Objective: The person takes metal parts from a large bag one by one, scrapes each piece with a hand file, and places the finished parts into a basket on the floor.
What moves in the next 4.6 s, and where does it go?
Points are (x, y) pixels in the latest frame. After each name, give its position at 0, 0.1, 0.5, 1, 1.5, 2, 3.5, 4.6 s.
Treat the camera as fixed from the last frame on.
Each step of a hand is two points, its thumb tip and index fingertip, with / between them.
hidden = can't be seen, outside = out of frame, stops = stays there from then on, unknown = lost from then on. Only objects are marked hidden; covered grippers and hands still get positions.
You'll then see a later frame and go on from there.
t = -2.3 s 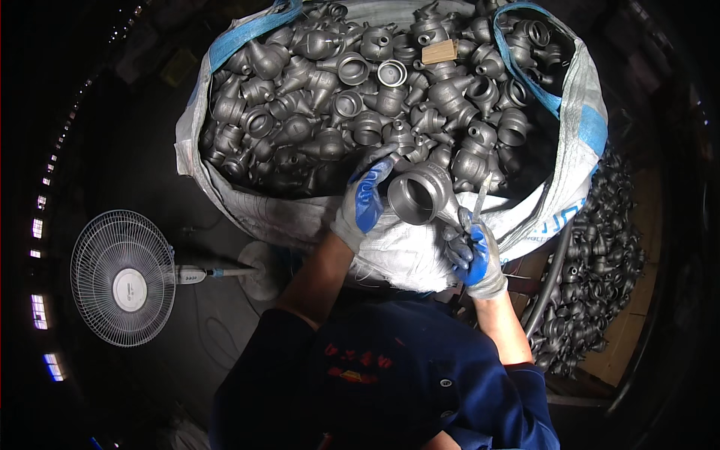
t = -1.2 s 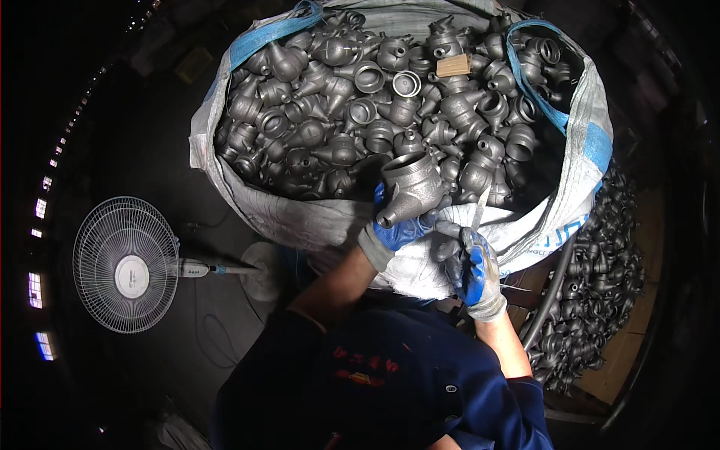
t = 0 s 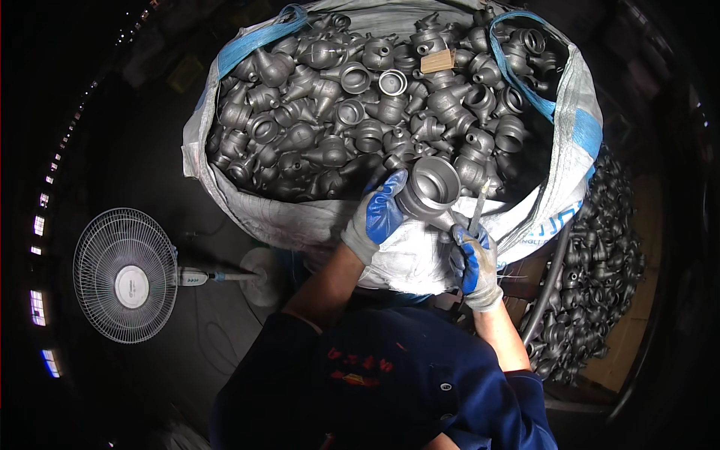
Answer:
grey metal valve casting with spout: (430, 191) (432, 192) (445, 198) (457, 209) (431, 203) (401, 196) (353, 248) (325, 332)
flat pointed hand file: (478, 211) (482, 212) (492, 214) (509, 209) (529, 193) (469, 164) (410, 225) (424, 192)
left hand: (396, 176)/(409, 162) (398, 171)/(408, 155) (417, 175)/(422, 159) (434, 179)/(458, 160) (413, 178)/(426, 155) (408, 183)/(406, 148) (317, 245)/(328, 224) (306, 339)/(318, 321)
right hand: (462, 228)/(450, 221) (470, 227)/(455, 233) (477, 238)/(467, 235) (500, 234)/(486, 225) (515, 194)/(494, 194) (424, 175)/(430, 153) (404, 250)/(404, 257) (423, 216)/(410, 204)

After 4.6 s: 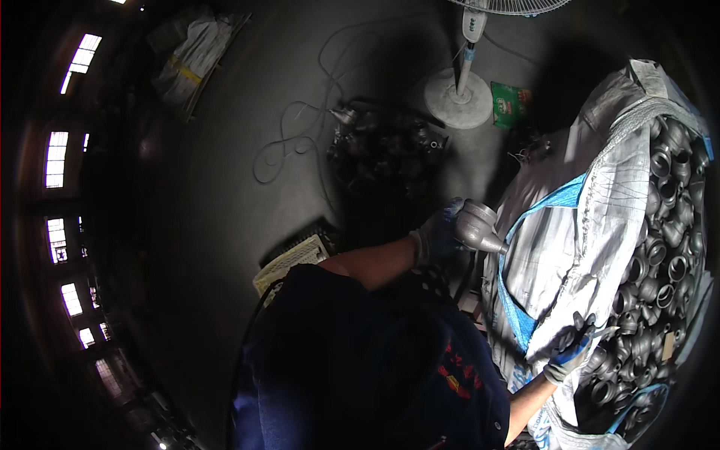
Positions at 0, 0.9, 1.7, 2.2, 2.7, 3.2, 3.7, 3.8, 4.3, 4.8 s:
grey metal valve casting with spout: (477, 227) hidden (372, 146) (407, 119) hidden hidden hidden hidden hidden hidden
flat pointed hand file: (600, 334) (609, 330) (593, 337) (589, 334) (584, 331) (579, 328) (571, 351) (564, 361) (546, 377) (567, 390)
left hand: (467, 203)/(485, 214) (347, 251)/(342, 248) (383, 143)/(380, 142) (417, 123)/(407, 108) (365, 123)/(355, 127) (480, 129)/(482, 119) (692, 222)/(695, 219) (693, 227)/(693, 226) (663, 249)/(655, 240) (671, 271)/(672, 270)
right hand: (582, 332)/(589, 315) (598, 323)/(596, 308) (582, 337)/(578, 320) (580, 345)/(577, 327) (578, 345)/(575, 333) (569, 325)/(563, 320) (565, 350)/(563, 332) (562, 358)/(560, 340) (545, 369)/(546, 356) (565, 383)/(568, 372)

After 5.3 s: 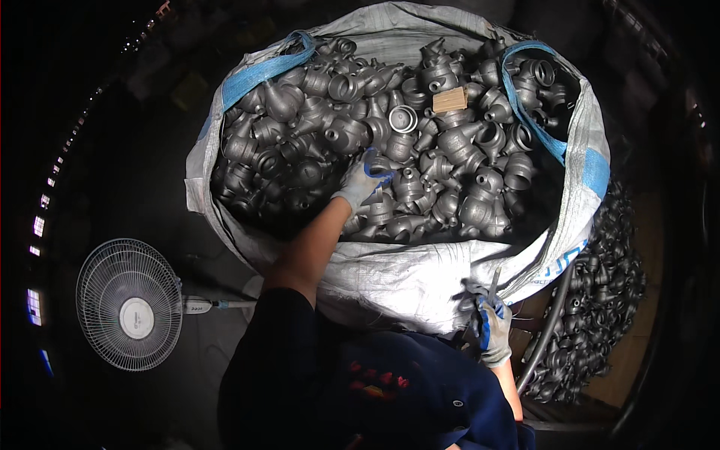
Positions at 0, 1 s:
flat pointed hand file: (493, 286) (500, 303)
grey metal casting with round opening: (378, 168) (359, 147)
left hand: (390, 175)/(376, 153) (373, 175)/(366, 146)
right hand: (480, 297)/(471, 287) (488, 314)/(482, 307)

